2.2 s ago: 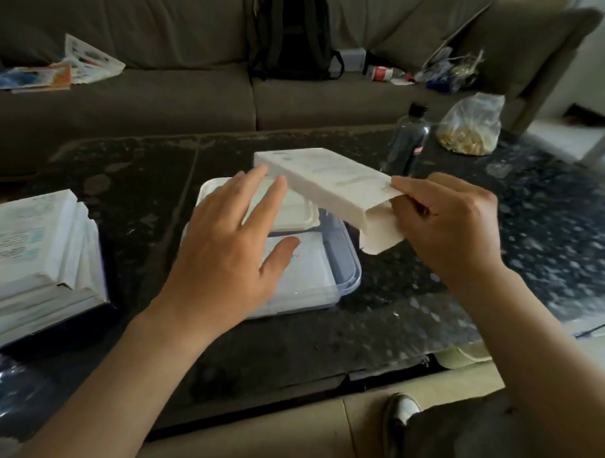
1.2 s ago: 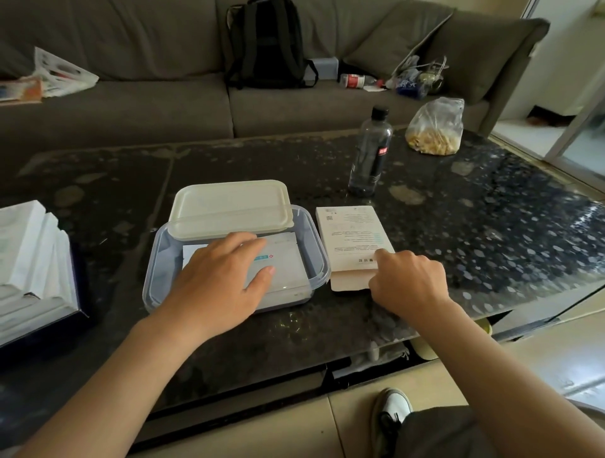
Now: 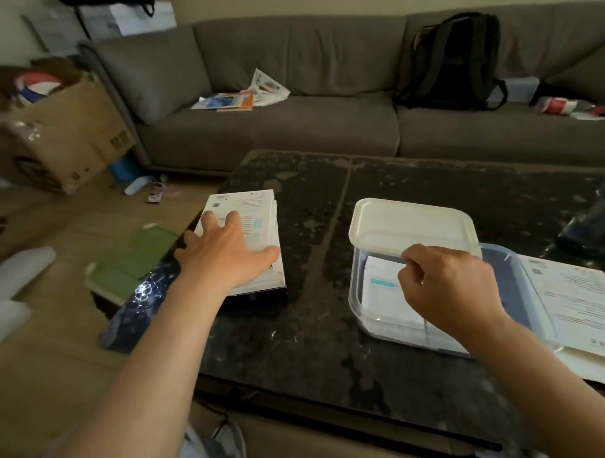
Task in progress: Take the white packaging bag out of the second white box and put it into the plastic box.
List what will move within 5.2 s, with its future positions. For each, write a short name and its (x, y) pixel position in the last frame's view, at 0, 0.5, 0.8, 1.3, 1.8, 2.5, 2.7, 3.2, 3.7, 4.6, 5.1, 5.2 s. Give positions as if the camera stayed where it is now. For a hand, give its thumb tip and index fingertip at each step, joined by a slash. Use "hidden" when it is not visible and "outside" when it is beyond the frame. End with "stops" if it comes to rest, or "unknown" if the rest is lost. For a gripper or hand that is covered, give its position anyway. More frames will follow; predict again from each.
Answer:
white cardboard box: (241, 227) (291, 195) (399, 215) (448, 228) (399, 209) (403, 206) (406, 209) (390, 213) (390, 213) (400, 211) stops
left hand: (278, 247)/(233, 214) (295, 196)/(264, 184) (410, 242)/(364, 204) (378, 224)/(386, 221) (375, 234)/(357, 200) (392, 246)/(359, 203) (392, 249)/(364, 205) (368, 231)/(348, 203) (363, 230)/(350, 203) (369, 229)/(357, 201) (355, 223)/(350, 209) (356, 223)/(350, 210)
right hand: (408, 267)/(406, 264) (381, 262)/(373, 247) (407, 215)/(380, 205) (459, 246)/(419, 195) (398, 230)/(424, 221) (412, 234)/(423, 241) (419, 237)/(418, 249) (448, 232)/(447, 239) (452, 237)/(446, 230) (421, 243)/(415, 224) (411, 242)/(437, 223) (414, 240)/(436, 229)

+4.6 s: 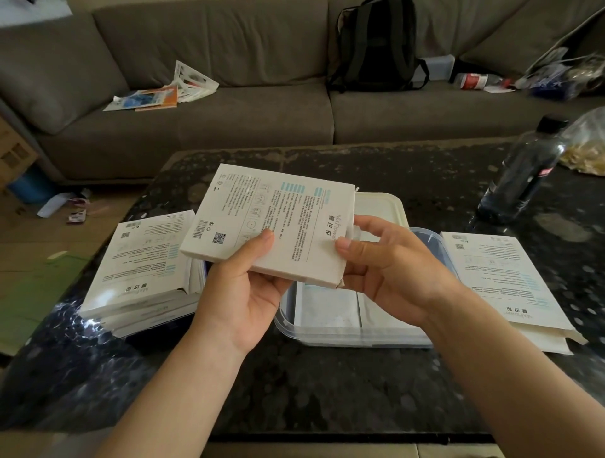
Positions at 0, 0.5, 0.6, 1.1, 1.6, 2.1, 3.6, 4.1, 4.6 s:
white cardboard box: (272, 223) (275, 223) (276, 224) (294, 235) (296, 237) (282, 229) (285, 227) (290, 231) (292, 230)
left hand: (275, 236)/(265, 204) (261, 231)/(262, 213) (262, 230)/(263, 214) (277, 236)/(283, 219) (279, 237)/(287, 220) (271, 230)/(274, 216) (294, 238)/(280, 205) (303, 246)/(285, 210) (298, 249)/(289, 215)
right hand: (334, 243)/(331, 220) (327, 241)/(353, 217) (329, 239)/(349, 225) (376, 201)/(376, 200) (384, 205)/(366, 203) (332, 235)/(343, 236) (339, 240)/(342, 227) (347, 249)/(329, 238) (349, 236)/(330, 235)

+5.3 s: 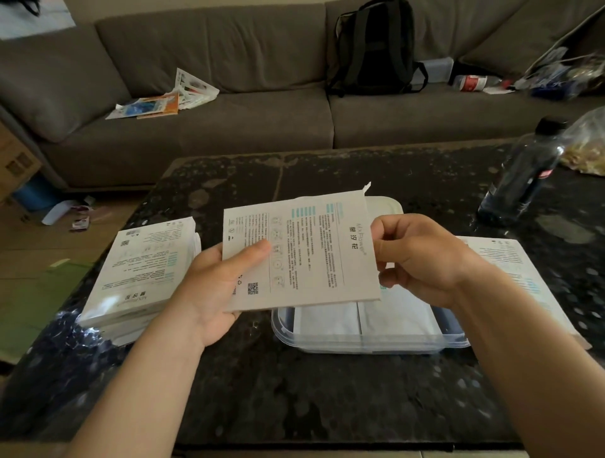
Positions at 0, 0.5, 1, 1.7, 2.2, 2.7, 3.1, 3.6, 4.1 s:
white cardboard box: (299, 251) (288, 244) (298, 251) (259, 222) (235, 196) (247, 197) (255, 202) (260, 203) (264, 205)
white sachet with blue label: hidden (378, 230) (385, 241) (384, 179) (399, 194) (387, 245) (348, 282) (331, 293) (326, 299)
left hand: (266, 248)/(273, 236) (257, 246)/(261, 231) (267, 252)/(270, 235) (234, 229)/(240, 213) (203, 216)/(211, 208) (213, 216)/(223, 206) (220, 220)/(227, 207) (225, 218)/(231, 207) (230, 219)/(236, 208)
right hand: (361, 249)/(363, 259) (374, 218)/(379, 231) (363, 231)/(375, 237) (432, 161)/(421, 162) (442, 180)/(426, 154) (400, 211)/(394, 206) (352, 247)/(351, 252) (332, 288)/(328, 253) (326, 326)/(314, 279)

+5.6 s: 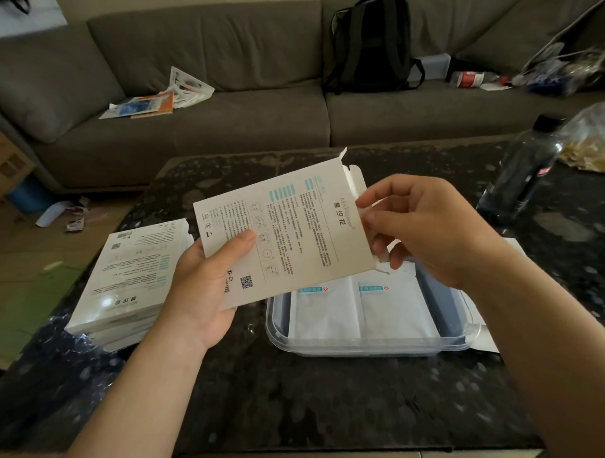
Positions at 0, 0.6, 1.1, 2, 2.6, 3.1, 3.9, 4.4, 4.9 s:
white cardboard box: (284, 231) (279, 233) (280, 233) (245, 223) (242, 225) (249, 225) (263, 228) (267, 230) (282, 237)
white sachet with blue label: hidden hidden hidden (378, 182) (389, 231) (388, 293) (382, 299) (383, 299) (392, 306)
left hand: (256, 238)/(254, 218) (252, 239)/(251, 217) (252, 240)/(249, 217) (224, 227)/(217, 214) (224, 228)/(213, 215) (230, 229)/(221, 216) (241, 232)/(231, 217) (244, 235)/(235, 220) (259, 239)/(252, 221)
right hand: (359, 214)/(356, 213) (345, 227)/(344, 231) (346, 232)/(335, 233) (432, 170)/(410, 162) (395, 193)/(398, 193) (382, 267)/(384, 247) (359, 332)/(352, 280) (360, 334)/(356, 277) (371, 228)/(365, 229)

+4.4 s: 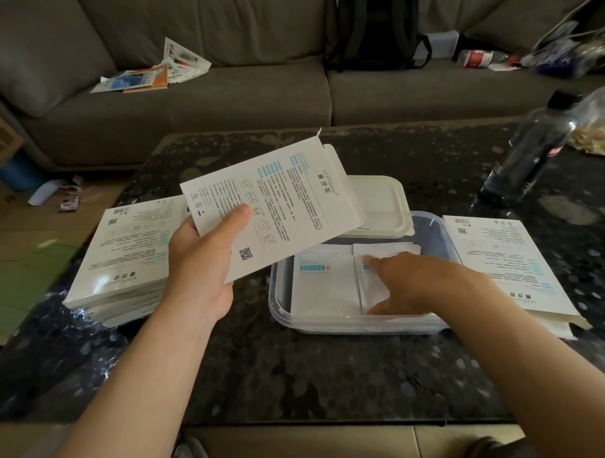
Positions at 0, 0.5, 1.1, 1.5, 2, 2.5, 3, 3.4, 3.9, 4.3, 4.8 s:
white cardboard box: (270, 206) (287, 213) (287, 217) (287, 221) (288, 210) (268, 205) (255, 199) (282, 206) (262, 193) (224, 181) (228, 175)
white sachet with blue label: (388, 278) (402, 282) stops
white sachet with blue label: hidden hidden hidden hidden hidden (387, 187) (398, 179) (413, 192) (405, 162) (413, 170) (374, 223)
left hand: (247, 211)/(237, 195) (262, 214)/(255, 196) (269, 217)/(256, 199) (270, 222)/(258, 202) (267, 215)/(258, 197) (245, 209)/(238, 191) (231, 204)/(225, 190) (251, 215)/(252, 194) (233, 203)/(232, 184) (197, 189)/(188, 185) (196, 184)/(187, 180)
right hand: (363, 313)/(359, 257) (379, 205)/(373, 205) (378, 204)/(362, 212) (372, 211)/(352, 210) (375, 193)/(359, 203) (395, 174)/(385, 177) (415, 147)/(418, 150) (390, 144)/(380, 158) (426, 116)/(416, 138) (444, 143)/(438, 117) (390, 203)/(377, 202)

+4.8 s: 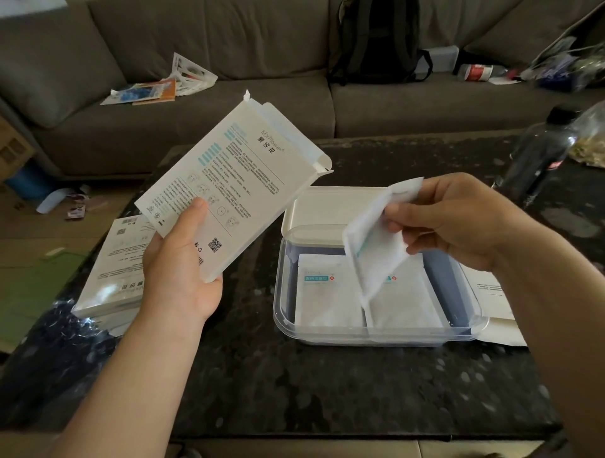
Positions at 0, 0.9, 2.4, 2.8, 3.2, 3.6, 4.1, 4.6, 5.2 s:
white cardboard box: (234, 187) (241, 186) (262, 194) (284, 207) (292, 221) (291, 222) (288, 222) (260, 216) (252, 215)
white sachet with blue label: (378, 238) (337, 286) (327, 292) (335, 297) stops
white sachet with blue label: hidden hidden hidden hidden hidden hidden (384, 208) (389, 182) (409, 228)
left hand: (204, 196)/(195, 192) (208, 198)/(200, 192) (228, 205)/(223, 191) (252, 217)/(250, 200) (273, 225)/(261, 205) (267, 227)/(260, 205) (266, 224)/(259, 206) (237, 218)/(229, 204) (236, 215)/(223, 204)
right hand: (393, 216)/(380, 215) (344, 286)/(368, 264) (329, 305)/(324, 265) (398, 187)/(386, 188) (375, 206)/(366, 212) (377, 215)/(372, 213) (368, 210)/(388, 214) (418, 172)/(438, 141) (414, 180)/(420, 196)

